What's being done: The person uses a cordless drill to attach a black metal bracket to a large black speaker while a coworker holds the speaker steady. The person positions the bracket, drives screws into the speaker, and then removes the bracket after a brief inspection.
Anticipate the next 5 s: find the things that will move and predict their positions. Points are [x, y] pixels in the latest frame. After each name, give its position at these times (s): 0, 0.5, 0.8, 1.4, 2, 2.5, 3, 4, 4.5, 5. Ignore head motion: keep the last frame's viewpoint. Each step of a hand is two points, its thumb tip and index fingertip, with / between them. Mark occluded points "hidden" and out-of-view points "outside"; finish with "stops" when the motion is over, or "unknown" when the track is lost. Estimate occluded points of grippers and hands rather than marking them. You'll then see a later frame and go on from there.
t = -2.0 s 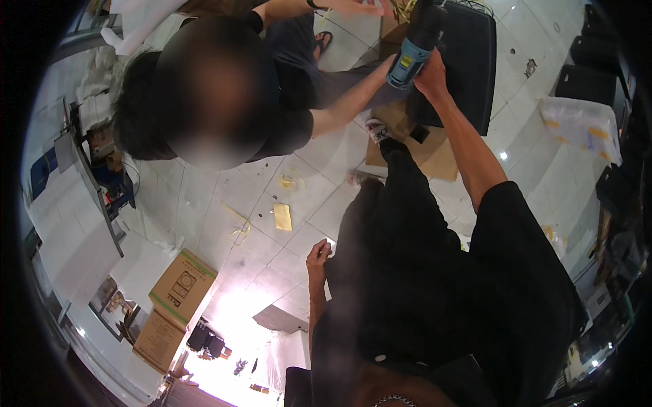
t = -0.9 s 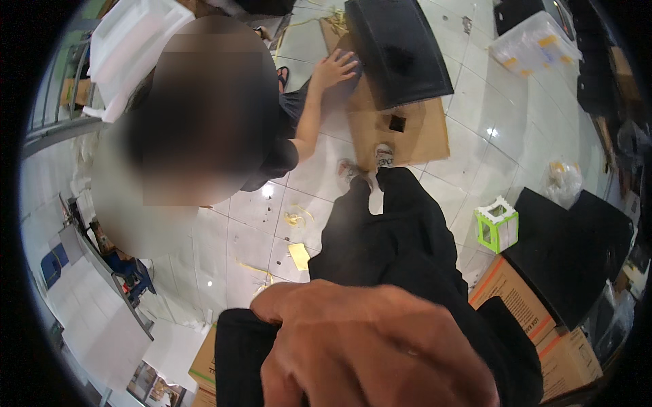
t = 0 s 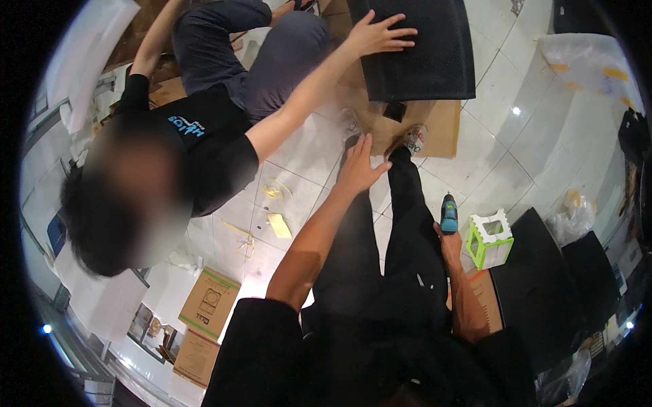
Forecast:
teal and black cordless drill: [449, 215] [422, 237] [430, 237] [428, 232] [424, 233] [425, 235] [428, 240] [427, 235] stops
left hand: [389, 167]/[366, 134] [419, 109]/[391, 65] [403, 112]/[373, 81] [397, 95]/[366, 96] [394, 97]/[365, 95] [401, 44]/[363, 18] [450, 100]/[450, 111] [506, 103]/[490, 99] [363, 101]/[360, 97] [389, 109]/[372, 96]
right hand: [434, 226]/[445, 228] [418, 246]/[430, 238] [420, 248]/[434, 242] [418, 243]/[431, 237] [415, 244]/[426, 240] [414, 245]/[426, 241] [417, 246]/[429, 243] [417, 252]/[423, 245] [414, 244]/[425, 241] [414, 245]/[427, 241]

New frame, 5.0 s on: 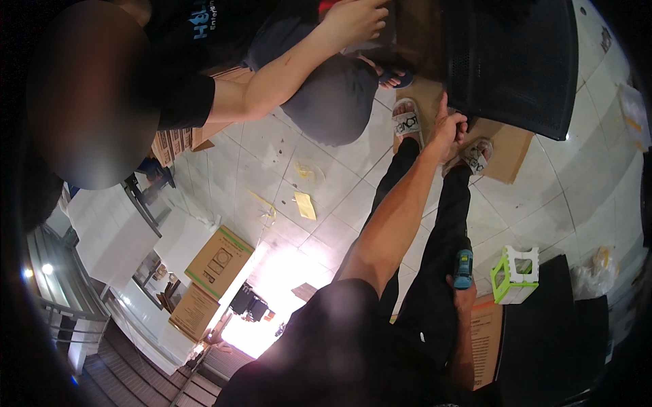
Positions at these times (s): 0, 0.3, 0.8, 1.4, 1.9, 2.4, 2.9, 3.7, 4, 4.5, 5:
teal and black cordless drill: [464, 268] [464, 266] [463, 260] [459, 262] [482, 264] [506, 271] [570, 228] [582, 164] [582, 174] [615, 199] hidden
left hand: [463, 118]/[443, 95] [458, 115]/[441, 94] [447, 111]/[434, 93] [449, 140]/[445, 138] [556, 156]/[562, 135] [534, 160]/[538, 128] [561, 93]/[559, 75] [544, 95]/[544, 73] [560, 103]/[560, 82] [546, 103]/[542, 81] unknown
right hand: [448, 277]/[461, 274] [449, 276]/[462, 273] [449, 271]/[461, 265] [444, 274]/[459, 270] [479, 278]/[492, 266] [499, 280]/[504, 274] [558, 243]/[561, 231] [576, 180]/[572, 184] [578, 190]/[574, 188] [610, 216]/[602, 203] unknown

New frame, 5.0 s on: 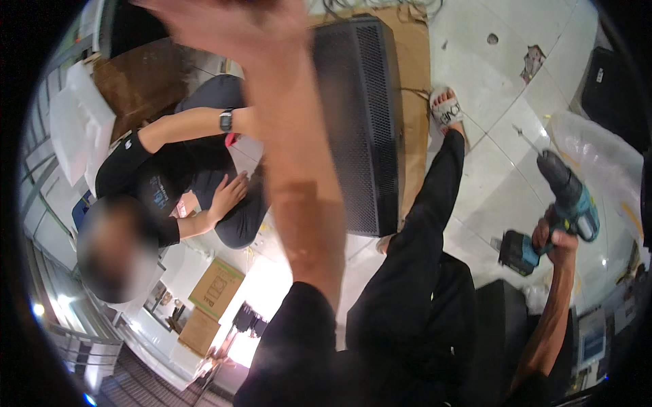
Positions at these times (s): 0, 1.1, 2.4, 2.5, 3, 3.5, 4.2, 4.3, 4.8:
teal and black cordless drill: [569, 207] [588, 178] [464, 76] [460, 74] [451, 76] [452, 76] [464, 71] stops
left hand: outside [384, 16]/[373, 17] outside/[346, 16] outside/[346, 15] outside/[348, 16] outside/[348, 18] outside/[361, 19] stops
right hand: [554, 238]/[545, 212] [584, 204]/[568, 187] [464, 90]/[456, 90] [460, 90]/[452, 91] [454, 92]/[446, 94] [453, 90]/[447, 94] [465, 93]/[455, 82] [465, 90]/[454, 74] [468, 91]/[460, 80]

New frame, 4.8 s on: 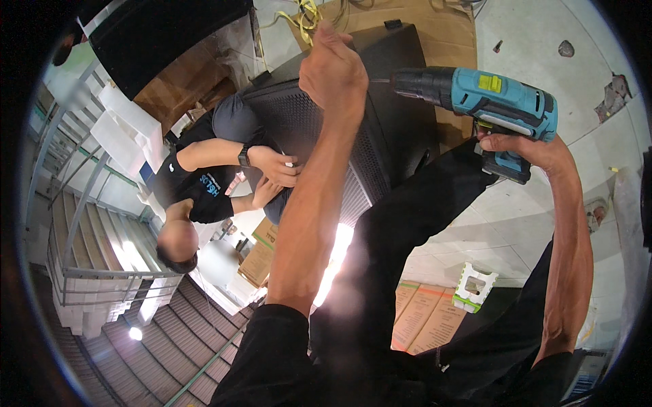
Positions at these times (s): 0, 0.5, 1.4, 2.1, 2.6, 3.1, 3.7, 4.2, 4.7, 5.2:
teal and black cordless drill: [494, 104] [492, 92] [490, 81] [486, 83] [486, 85] [486, 84] [485, 84] [575, 198] [567, 249] [563, 247]
left hand: [326, 25]/[345, 41] [319, 20]/[339, 42] [322, 20]/[340, 43] [324, 20]/[341, 42] [326, 20]/[343, 42] [327, 19]/[343, 43] [321, 20]/[340, 40] [369, 82]/[295, 67] [384, 61]/[314, 55] [386, 53]/[320, 48]
right hand: [483, 147]/[483, 119] [483, 144]/[476, 114] [480, 138]/[477, 115] [474, 137]/[470, 118] [472, 137]/[470, 117] [473, 135]/[468, 110] [477, 132]/[472, 100] [556, 223]/[556, 203] [547, 274]/[549, 251] [544, 275]/[549, 249]

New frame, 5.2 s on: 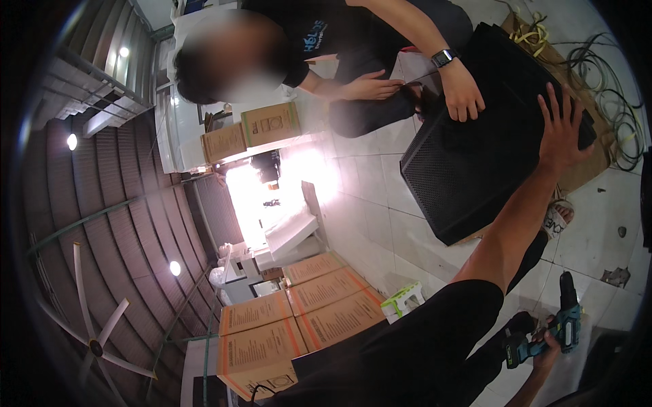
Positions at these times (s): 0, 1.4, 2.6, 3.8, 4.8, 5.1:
teal and black cordless drill: [563, 324] hidden outside outside outside outside
left hand: [590, 145]/[575, 95] [480, 57]/[478, 64] [481, 56]/[483, 64] [476, 61]/[485, 69] [478, 68]/[487, 77] [484, 68]/[485, 74]

